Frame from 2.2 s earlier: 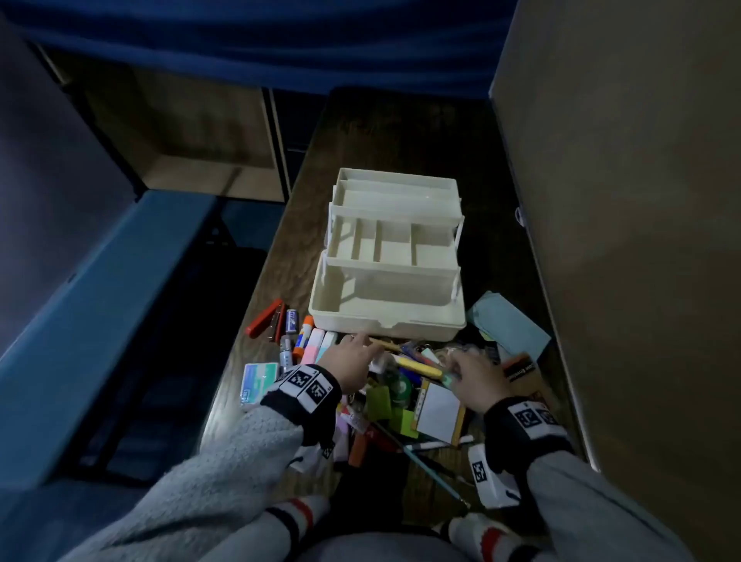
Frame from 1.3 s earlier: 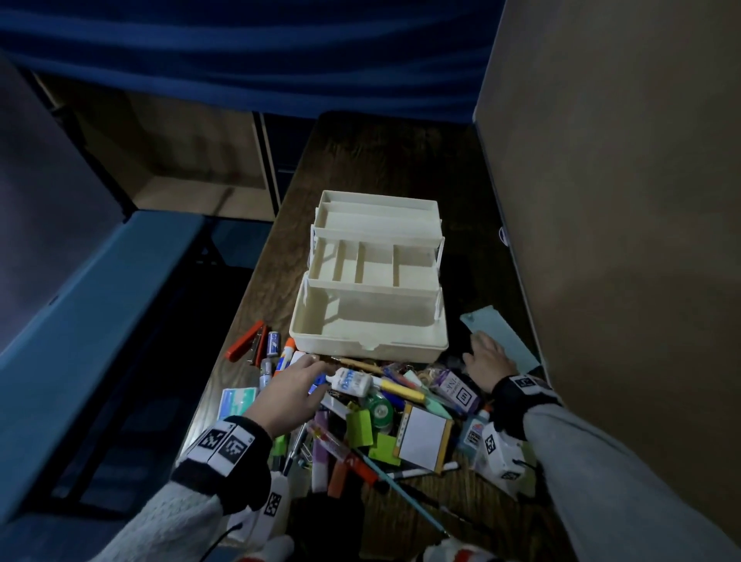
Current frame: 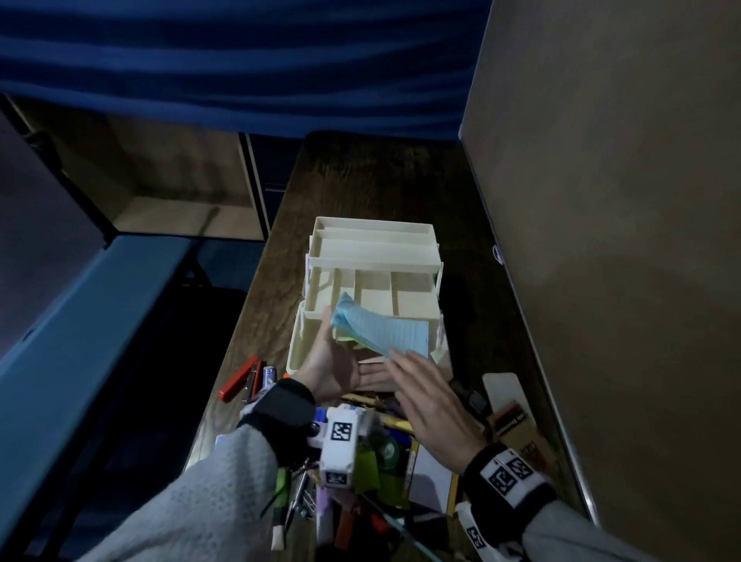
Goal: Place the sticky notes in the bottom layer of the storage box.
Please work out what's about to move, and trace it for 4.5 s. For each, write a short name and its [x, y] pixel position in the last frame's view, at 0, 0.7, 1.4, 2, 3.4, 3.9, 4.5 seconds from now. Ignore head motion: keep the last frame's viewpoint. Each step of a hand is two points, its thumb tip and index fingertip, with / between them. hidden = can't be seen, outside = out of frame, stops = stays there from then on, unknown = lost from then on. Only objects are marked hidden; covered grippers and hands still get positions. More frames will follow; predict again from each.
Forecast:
light blue lined sticky note pad: [380, 329] [379, 347] [400, 351] [379, 344] stops
brown pad with black and red label: [516, 429] [516, 429] [516, 428] [515, 427] [409, 350] [415, 352] [418, 349]
white Artline case: [505, 392] [505, 392] [505, 392] [505, 392] [505, 392] [503, 391] [510, 359]
left hand: [331, 304]/[383, 335] [355, 353]/[363, 345] [362, 351]/[357, 348] [357, 337]/[358, 334] [389, 351]/[390, 349] [400, 348]/[397, 344] [380, 341]/[386, 337]
right hand: [397, 391]/[384, 359] [393, 365]/[394, 370] [460, 361]/[453, 353] [503, 455]/[531, 425] [435, 355]/[425, 353] [493, 419]/[510, 389] [520, 371]/[513, 370]

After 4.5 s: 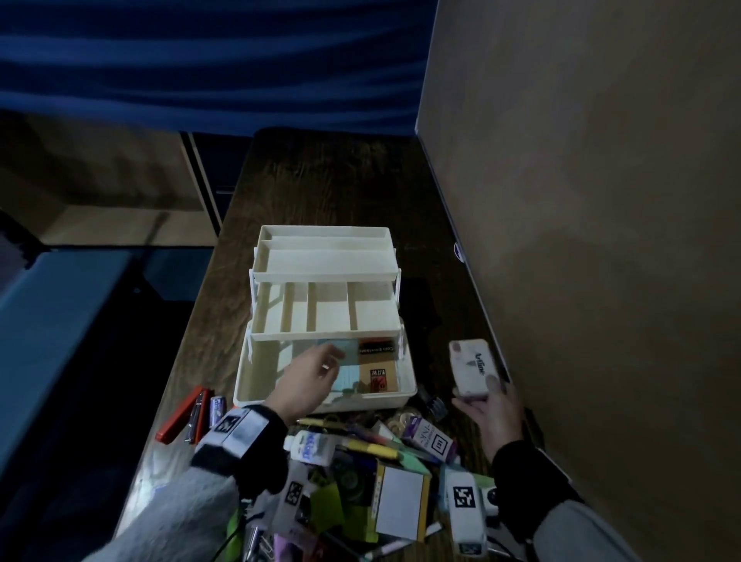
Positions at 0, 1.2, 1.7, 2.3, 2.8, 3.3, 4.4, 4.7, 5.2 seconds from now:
white Artline case: [474, 367] [380, 358] stops
white note pad with yellow edges: [398, 503] [398, 503] [398, 503] [400, 506] [402, 445] [424, 437] [508, 531] [505, 529] [505, 524]
lime green sticky notes: [326, 508] [326, 508] [326, 508] [326, 508] [326, 508] [326, 508] [369, 473] [381, 464] [372, 465]
clear plastic case with teal label: [169, 499] [169, 499] [169, 499] [169, 499] [189, 508] hidden [172, 515] stops
left hand: [336, 361]/[343, 355] [359, 367]/[369, 354] [303, 402]/[316, 403] [264, 469]/[278, 469] [171, 486]/[155, 469] [201, 476]/[194, 447] [388, 498]/[401, 474] [393, 474]/[397, 434] [379, 434]/[382, 414]
right hand: [484, 379]/[478, 377] [394, 375]/[384, 379] [423, 418]/[413, 421] [405, 514]/[413, 471] [413, 421]/[400, 416] [436, 414]/[424, 408] [504, 508]/[493, 465] [503, 516]/[498, 485] [496, 509]/[497, 484]

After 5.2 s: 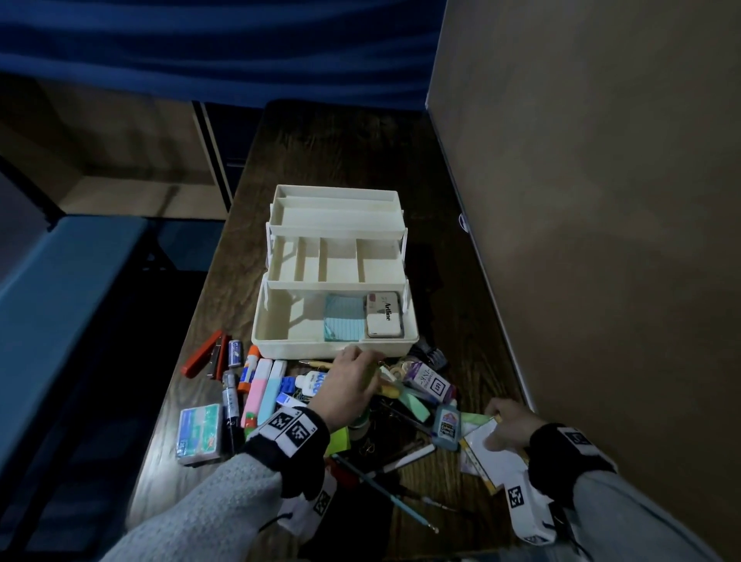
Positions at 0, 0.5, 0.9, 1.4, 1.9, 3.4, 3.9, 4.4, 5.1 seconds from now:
white note pad with yellow edges: [493, 455] [492, 457] [491, 440] [488, 460] [468, 485] [359, 331] [371, 336] [364, 347] [341, 311]
pale green sticky note pack: [472, 426] [475, 427] [473, 451] [473, 435] [464, 447] [352, 295] [369, 297] hidden hidden
lime green sticky notes: [376, 397] [368, 397] [379, 400] [378, 398] [358, 399] [327, 405] stops
left hand: [383, 369]/[386, 354] [369, 373]/[378, 376] [376, 385]/[392, 381] [386, 390]/[392, 386] [361, 393]/[370, 370] [334, 309]/[332, 331] [372, 372]/[362, 286] [371, 374]/[372, 306] [326, 324]/[330, 315]
right hand: [486, 442]/[488, 423] [485, 446]/[487, 428] [486, 429]/[493, 416] [487, 447]/[494, 438] [458, 471]/[474, 448] [381, 319]/[373, 310] [357, 337]/[351, 318] [349, 346]/[339, 319] [367, 319]/[355, 314]

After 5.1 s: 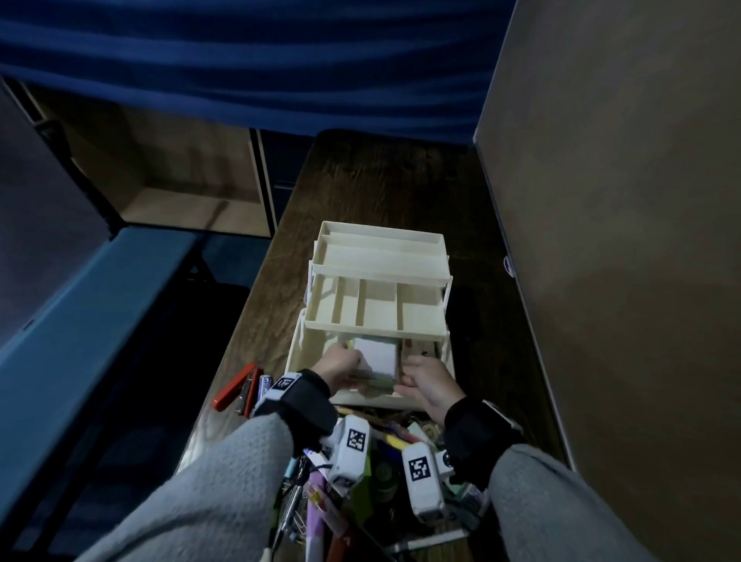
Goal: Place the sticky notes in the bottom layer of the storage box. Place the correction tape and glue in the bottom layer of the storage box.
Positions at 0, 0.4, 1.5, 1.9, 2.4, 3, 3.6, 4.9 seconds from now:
left hand: [360, 372]/[365, 363] [364, 354]/[372, 348] [364, 346]/[369, 348] [361, 349]/[368, 346] [369, 339]/[373, 348] [362, 363]/[374, 363] [342, 456]/[354, 460] [292, 458]/[304, 464]
right hand: [403, 371]/[390, 363] [409, 375]/[393, 372] [371, 379]/[371, 377] [382, 375]/[380, 381] [390, 371]/[387, 361] [492, 415]/[476, 401] [499, 495]/[484, 485] [469, 468]/[467, 452]

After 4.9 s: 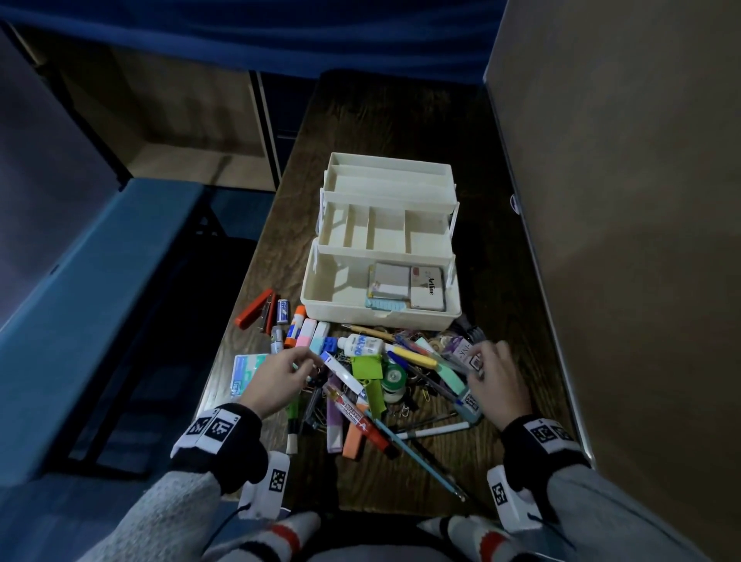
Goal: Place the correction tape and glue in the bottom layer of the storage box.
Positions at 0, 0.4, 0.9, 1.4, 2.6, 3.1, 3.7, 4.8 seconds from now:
clear plastic case with teal label: [247, 373] [254, 377] [259, 331] [355, 277] [356, 277] [360, 275] [356, 269] [353, 273]
left hand: [313, 357]/[323, 364] [247, 344]/[252, 335] [273, 340]/[251, 313] [358, 280]/[342, 272] [356, 292]/[337, 276] [355, 282]/[342, 274] [356, 281]/[349, 269] [305, 360]/[310, 364]
right hand: [471, 371]/[469, 357] [472, 371]/[472, 345] [468, 353]/[477, 320] [415, 313]/[404, 307] [364, 287]/[374, 286] [379, 291]/[376, 291] [386, 288]/[377, 285] [478, 373]/[479, 342]

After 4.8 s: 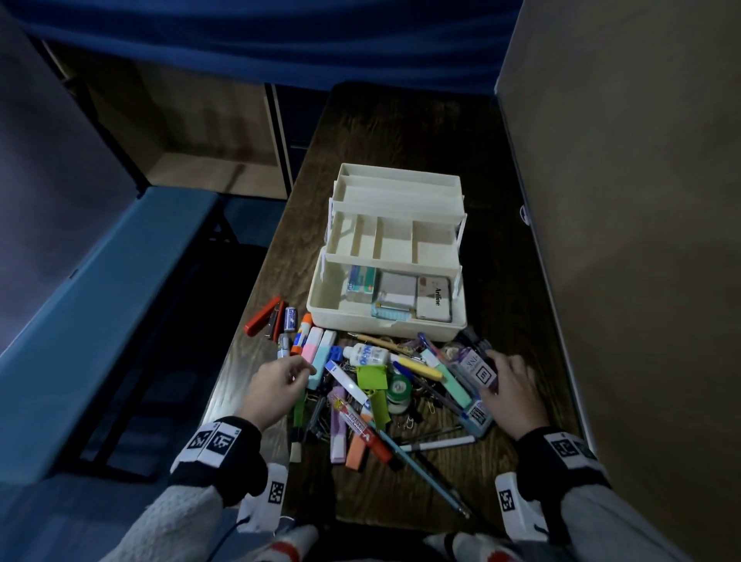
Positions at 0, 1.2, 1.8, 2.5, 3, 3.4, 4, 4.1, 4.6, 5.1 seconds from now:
small box with purple label: [477, 369] [423, 315] [429, 317] stops
glue bottle with orange tip: [477, 416] [477, 416] [484, 406] [492, 395] [488, 400] [486, 404] [481, 411] stops
green-handled paintbrush: [298, 418] [298, 418] [298, 418] [298, 418] [298, 418] [298, 418] [297, 413] [297, 413] [292, 407] [275, 359]
left hand: [310, 368]/[315, 373] [277, 367]/[284, 371] [302, 366]/[308, 371] [329, 355]/[338, 363] [306, 357]/[312, 362] [278, 363]/[284, 368] [304, 412]/[283, 427] [310, 413]/[285, 424] [301, 415]/[280, 425] [288, 368]/[270, 382]
right hand: [484, 386]/[485, 355] [433, 312]/[428, 318] [428, 332]/[426, 337] [429, 362]/[420, 357] [419, 356]/[422, 353] [432, 360]/[424, 353] [416, 492]/[427, 466] [418, 484]/[426, 468] [332, 401]/[323, 398] [318, 397]/[308, 394]

